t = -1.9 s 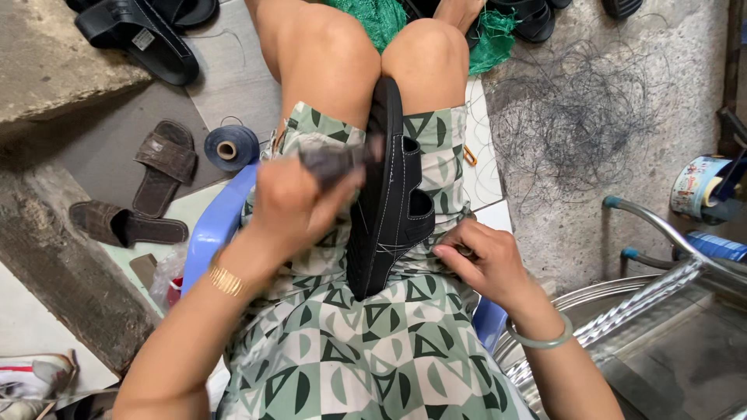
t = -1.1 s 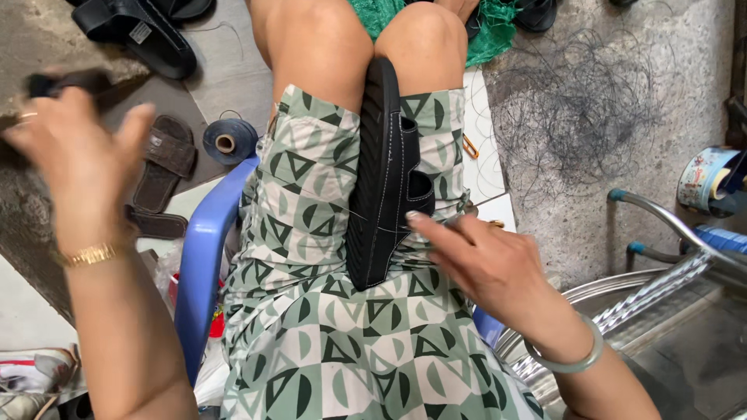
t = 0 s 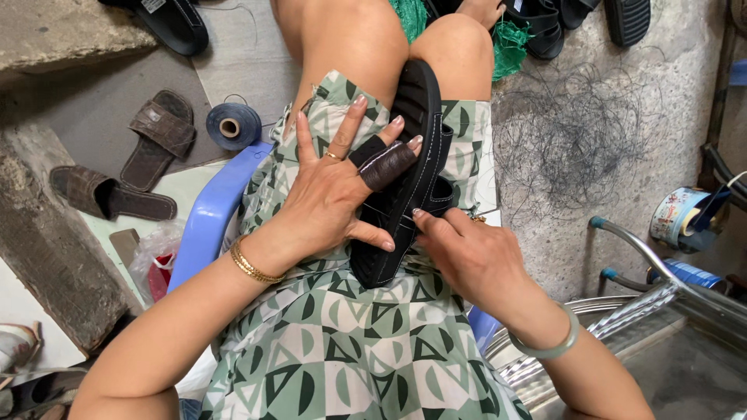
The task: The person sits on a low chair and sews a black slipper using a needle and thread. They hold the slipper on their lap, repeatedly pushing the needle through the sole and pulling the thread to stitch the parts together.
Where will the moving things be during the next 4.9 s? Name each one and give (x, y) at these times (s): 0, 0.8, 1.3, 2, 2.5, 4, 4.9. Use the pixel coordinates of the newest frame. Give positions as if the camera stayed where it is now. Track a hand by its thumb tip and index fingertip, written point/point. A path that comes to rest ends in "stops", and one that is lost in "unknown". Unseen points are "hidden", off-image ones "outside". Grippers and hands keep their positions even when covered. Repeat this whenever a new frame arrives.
sewing awl needle: (411, 222) (408, 229) (420, 228) (432, 245) (727, 228) (415, 215) (419, 219)
thin stitching thread: (376, 210) (391, 221) (399, 227) (402, 232) (407, 227) (382, 200) (384, 199)
left hand: (393, 252)/(415, 145) (375, 248)/(381, 244) (391, 243)/(354, 226) (382, 279)/(329, 267) (322, 296)/(294, 287) (389, 248)/(407, 141) (384, 234)/(396, 159)
right hand: (421, 238)/(422, 216) (419, 236)/(418, 196) (460, 250)/(438, 202) (418, 241)/(418, 239) (698, 220)/(701, 212) (443, 243)/(426, 209) (421, 236)/(424, 210)

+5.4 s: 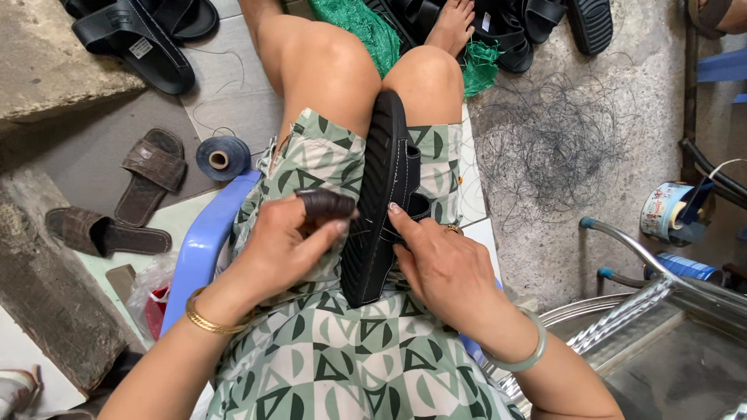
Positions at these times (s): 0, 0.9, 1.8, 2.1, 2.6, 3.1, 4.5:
sewing awl needle: (392, 234) (392, 236) (404, 238) (428, 238) (454, 245) (427, 250) (496, 224)
thin stitching thread: (364, 222) hidden (372, 231) (401, 236) (405, 242) (393, 242) (368, 214)
left hand: (340, 232)/(343, 225) (364, 241)/(366, 199) (390, 266)/(341, 232) (387, 258)/(326, 265) (373, 296)/(340, 285) (371, 289)/(341, 258) (162, 26)/(176, 54)
right hand: (401, 248)/(392, 212) (404, 246)/(393, 215) (424, 259)/(404, 217) (457, 262)/(427, 219) (435, 251)/(439, 255) (413, 252)/(409, 249) (478, 229)/(483, 207)

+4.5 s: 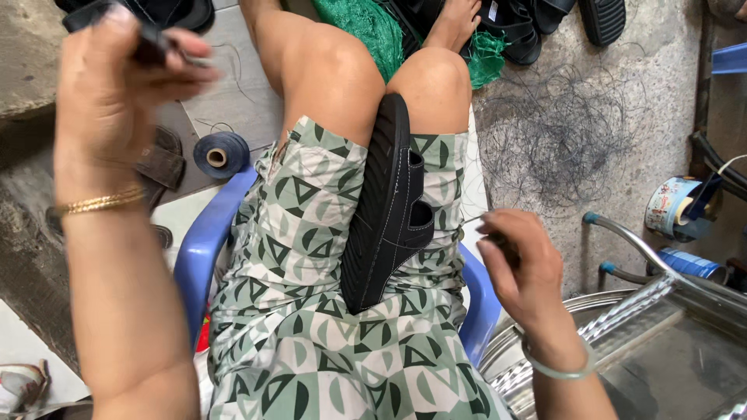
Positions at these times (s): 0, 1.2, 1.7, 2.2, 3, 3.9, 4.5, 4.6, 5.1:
sewing awl needle: (495, 236) (397, 229) (402, 246) hidden hidden hidden hidden (475, 224) (394, 229)
thin stitching thread: (364, 224) hidden hidden hidden (392, 248) (400, 241) (380, 233) (377, 231) (360, 223)
left hand: (141, 36)/(159, 62) (382, 256)/(392, 155) (345, 269)/(332, 262) (360, 248)/(353, 231) (347, 275)/(345, 277) (333, 319)/(360, 318) unknown
right hand: (477, 240)/(482, 218) (410, 245)/(404, 224) (411, 257)/(398, 220) (405, 250)/(371, 217) (461, 288)/(446, 294) (570, 215)/(568, 202) (425, 237)/(442, 248) (448, 232)/(459, 225) (427, 252)/(404, 224)

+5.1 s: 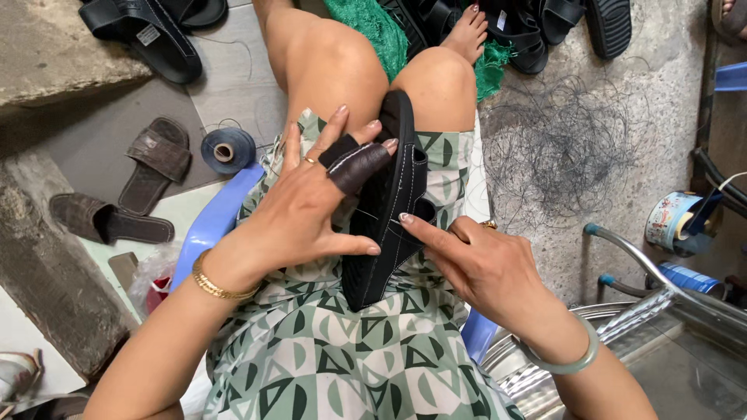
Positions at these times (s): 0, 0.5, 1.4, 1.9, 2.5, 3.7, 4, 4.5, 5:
black slipper with white stitching: (388, 205) (387, 203) (384, 206) (392, 189) (397, 194) (389, 197) stops
thin stitching thread: (368, 215) (367, 211) hidden hidden (416, 220) (415, 223) (394, 215) (366, 205) (370, 206)
left hand: (380, 252)/(388, 145) (387, 245)/(398, 145) (386, 247)/(400, 145) (363, 285)/(371, 275) (406, 237)/(377, 194) (369, 235)/(371, 231) outside (206, 71)/(164, 78) (385, 239)/(394, 140)
right hand: (432, 248)/(410, 219) (457, 252)/(410, 217) (406, 230)/(407, 212) (415, 237)/(410, 202) (470, 246)/(447, 201) (555, 207)/(556, 183) (442, 223)/(460, 244) (462, 237)/(451, 205) (441, 234)/(417, 206)

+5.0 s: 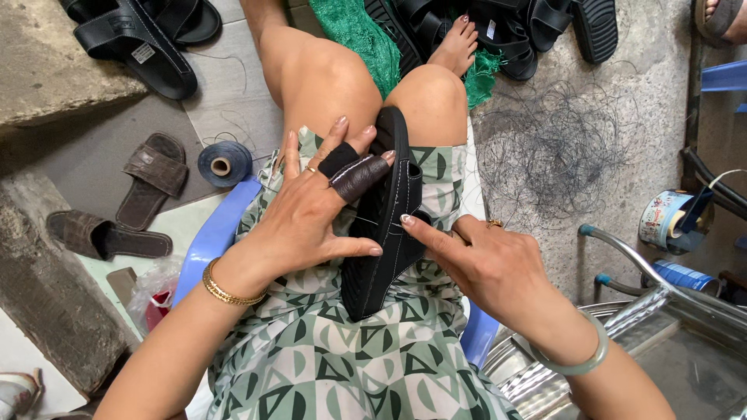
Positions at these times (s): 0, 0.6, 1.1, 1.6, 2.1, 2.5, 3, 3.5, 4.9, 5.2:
sewing awl needle: (399, 226) (401, 219) (405, 224) (408, 230) (412, 236) (487, 237) (439, 245) (688, 215) (403, 214) (402, 211)
thin stitching thread: (366, 222) hidden hidden hidden (374, 234) (410, 232) (399, 235) (399, 236) (372, 207) (370, 204)
left hand: (382, 253)/(388, 157) (390, 248)/(395, 155) (363, 278)/(359, 271) (366, 253)/(368, 194) (367, 253)/(362, 165) (360, 233)/(359, 193) (376, 293)/(363, 257) (322, 329)/(304, 321) (386, 240)/(393, 140) (393, 238)/(400, 146)
right hand: (436, 246)/(412, 220) (412, 237)/(410, 214) (422, 243)/(403, 210) (412, 243)/(390, 207) (418, 244)/(414, 213) (506, 284)/(493, 245) (418, 245)/(416, 240) (654, 202)/(661, 191) (440, 239)/(415, 210) (452, 239)/(414, 208)

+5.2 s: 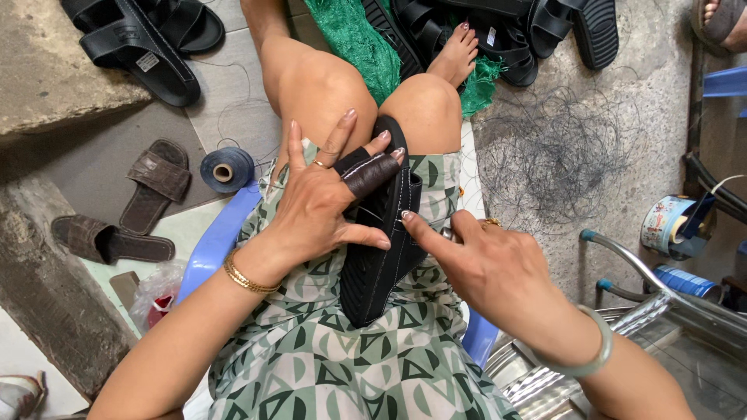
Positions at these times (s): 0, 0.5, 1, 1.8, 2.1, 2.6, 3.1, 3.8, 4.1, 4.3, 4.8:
black slipper with white stitching: (382, 224) (376, 231) (383, 220) (386, 219) (385, 226) (381, 218) (383, 203) (370, 225) stops
sewing awl needle: (400, 220) (409, 236) hidden hidden hidden hidden (726, 315) hidden hidden hidden hidden
thin stitching thread: (369, 213) hidden hidden hidden (409, 234) (394, 230) (418, 235) hidden hidden hidden hidden
left hand: (391, 247)/(398, 157) (389, 249)/(390, 165) (356, 312)/(371, 300) (397, 243)/(367, 194) (374, 244)/(371, 220) (403, 253)/(357, 247) (397, 256)/(370, 214) (356, 199)/(356, 211) outside/(335, 5) outside/(306, 17) (289, 197)/(368, 186)
right hand: (449, 248)/(412, 218) (413, 244)/(414, 220) (418, 243)/(390, 206) (456, 248)/(429, 204) (481, 284)/(457, 288) (411, 241)/(412, 240) outside (424, 265)/(429, 266) (408, 243)/(429, 259) (418, 248)/(431, 262) (397, 302)/(400, 287)

